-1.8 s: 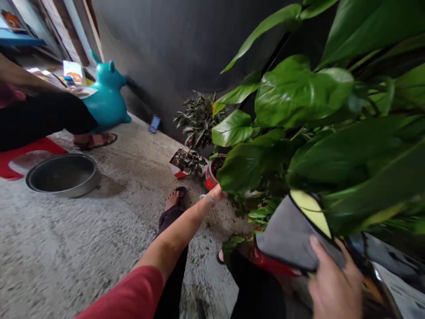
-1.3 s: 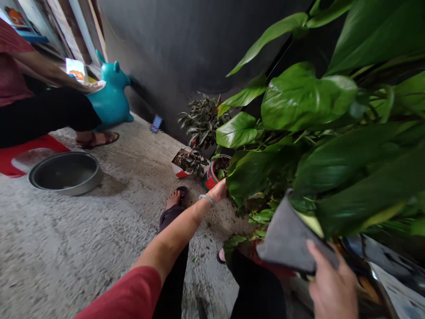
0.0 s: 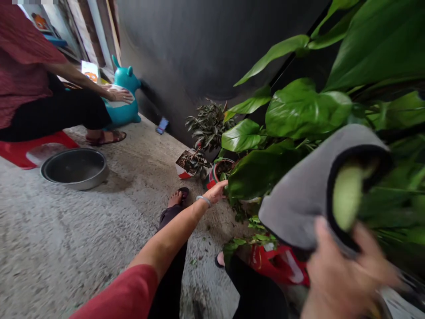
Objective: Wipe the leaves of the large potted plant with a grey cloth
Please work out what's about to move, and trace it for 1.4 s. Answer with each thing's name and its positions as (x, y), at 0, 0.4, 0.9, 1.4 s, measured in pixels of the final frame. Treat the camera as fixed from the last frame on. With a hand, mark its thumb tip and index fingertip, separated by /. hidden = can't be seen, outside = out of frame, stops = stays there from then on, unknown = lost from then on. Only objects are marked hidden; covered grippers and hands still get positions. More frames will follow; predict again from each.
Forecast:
grey cloth with yellow lining: (322, 189) (258, 255) (239, 266) (244, 246)
left hand: (231, 181)/(235, 184) (232, 182)/(235, 185) (234, 182)/(236, 184) (243, 188)/(243, 191)
right hand: (299, 212)/(304, 200) (273, 259)/(272, 245) (251, 259)/(249, 252) (257, 236)/(255, 232)

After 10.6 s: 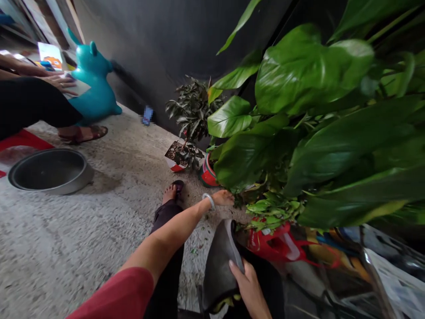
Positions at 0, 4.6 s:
left hand: (235, 201)/(233, 200) (316, 259)/(304, 242)

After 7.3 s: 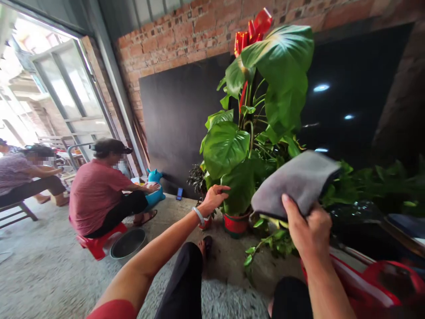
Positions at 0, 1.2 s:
grey cloth with yellow lining: (294, 186) (248, 219)
left hand: (227, 195)/(230, 190) (230, 183)/(230, 189)
right hand: (283, 195)/(285, 196) (256, 204)/(247, 196)

